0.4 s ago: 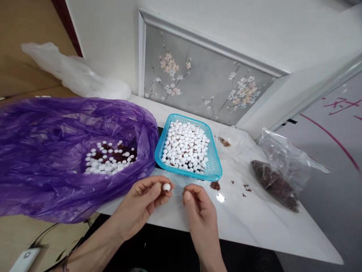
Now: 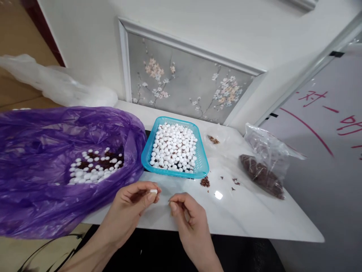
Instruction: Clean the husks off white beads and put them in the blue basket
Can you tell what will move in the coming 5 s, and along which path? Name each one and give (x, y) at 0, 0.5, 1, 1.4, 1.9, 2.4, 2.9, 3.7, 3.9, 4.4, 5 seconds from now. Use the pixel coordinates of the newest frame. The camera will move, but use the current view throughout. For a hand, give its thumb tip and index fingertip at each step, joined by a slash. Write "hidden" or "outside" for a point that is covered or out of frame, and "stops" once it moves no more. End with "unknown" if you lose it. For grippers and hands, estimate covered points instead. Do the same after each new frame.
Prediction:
white bead: hidden hidden hidden hidden (105, 155) (155, 197) stops
left hand: (157, 192)/(156, 189) (175, 158)/(181, 152) (94, 156)/(104, 151) (108, 165)/(121, 162) (105, 157)/(109, 154) (156, 192)/(158, 195) (153, 195)/(156, 189) (155, 198)/(156, 198) stops
right hand: (176, 203)/(171, 204) (211, 185)/(205, 186) (209, 184)/(209, 185) (206, 186)/(205, 183) (212, 187)/(206, 184) (188, 206)/(185, 207) (166, 202)/(163, 205) (166, 203)/(161, 210) (168, 203)/(161, 210) (166, 202)/(160, 210) (164, 200)/(161, 205)

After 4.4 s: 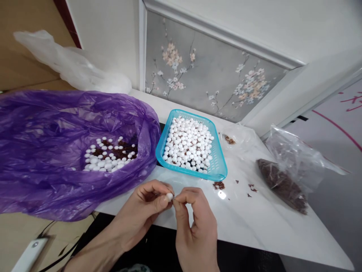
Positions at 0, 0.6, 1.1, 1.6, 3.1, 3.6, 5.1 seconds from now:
left hand: (171, 197)/(169, 197) (172, 198)/(169, 197) (170, 197)/(172, 189) (175, 200)/(173, 198) (128, 149)/(139, 148) (123, 168)/(134, 167) (161, 181)/(164, 197)
right hand: (181, 201)/(176, 210) (179, 199)/(177, 205) (191, 197)/(189, 192) (190, 201)/(185, 199) (192, 203)/(188, 202) (186, 204)/(180, 201) (175, 200)/(171, 208)

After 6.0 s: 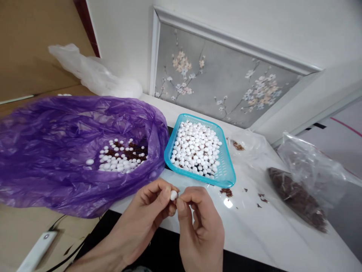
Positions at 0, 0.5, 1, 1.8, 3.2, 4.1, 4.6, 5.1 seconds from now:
left hand: (172, 187)/(174, 202) (175, 191)/(177, 202) (169, 184)/(174, 188) (182, 200)/(181, 200) (115, 158)/(126, 153) (125, 170)/(140, 166) (131, 170)/(146, 170) (124, 168)/(138, 174)
right hand: (182, 202)/(179, 211) (182, 200)/(181, 208) (193, 198)/(190, 201) (186, 201)/(181, 206) (172, 205)/(167, 191) (160, 188)/(155, 184) (161, 194)/(152, 184) (158, 197)/(153, 186)

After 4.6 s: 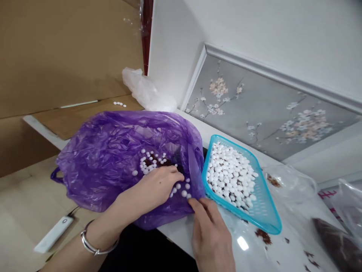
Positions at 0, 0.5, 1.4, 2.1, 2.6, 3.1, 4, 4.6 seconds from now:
left hand: (171, 180)/(183, 184) (167, 177)/(176, 186) (168, 199)/(178, 204) (164, 192)/(169, 196) (149, 171)/(160, 171) (174, 214)/(186, 215) (160, 175)/(166, 177) (162, 201)/(170, 201)
right hand: (198, 214)/(189, 200) (193, 216)/(187, 201) (193, 192)/(183, 187) (191, 200)/(182, 193) (191, 199)/(185, 193) (194, 198)/(188, 192) (191, 185)/(185, 177) (177, 180)/(172, 172)

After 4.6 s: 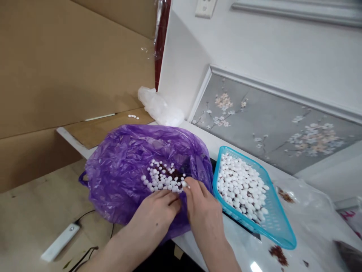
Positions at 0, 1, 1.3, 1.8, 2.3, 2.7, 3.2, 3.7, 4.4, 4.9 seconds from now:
white bead: hidden hidden hidden hidden (244, 232) (254, 236) (249, 235) (250, 238) (249, 238) (250, 242)
left hand: (175, 208)/(183, 209) (158, 162)/(156, 159) (161, 164)/(159, 161) (160, 157)/(164, 158) (245, 222)/(245, 236) (260, 242)/(250, 227) (252, 239)/(247, 226) (254, 241)/(253, 236) (252, 243)/(248, 238) (256, 247)/(251, 242)
right hand: (189, 188)/(184, 181) (187, 198)/(179, 189) (189, 202)/(181, 193) (185, 188)/(173, 179) (269, 257)/(252, 243) (302, 263)/(284, 251) (292, 254)/(284, 249) (263, 252)/(260, 254) (259, 248)/(257, 254) (258, 244)/(256, 254)

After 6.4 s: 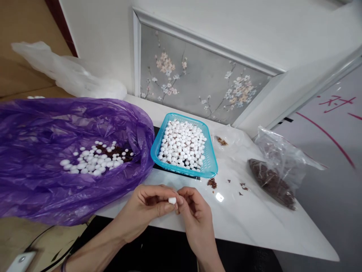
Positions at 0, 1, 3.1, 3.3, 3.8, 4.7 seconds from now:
left hand: (176, 207)/(178, 201) (176, 203)/(176, 200) (171, 157)/(176, 136) (119, 145)/(130, 140) (73, 159)/(92, 153) (173, 188)/(172, 180)
right hand: (179, 196)/(176, 200) (179, 198)/(176, 202) (176, 204)/(175, 204) unknown

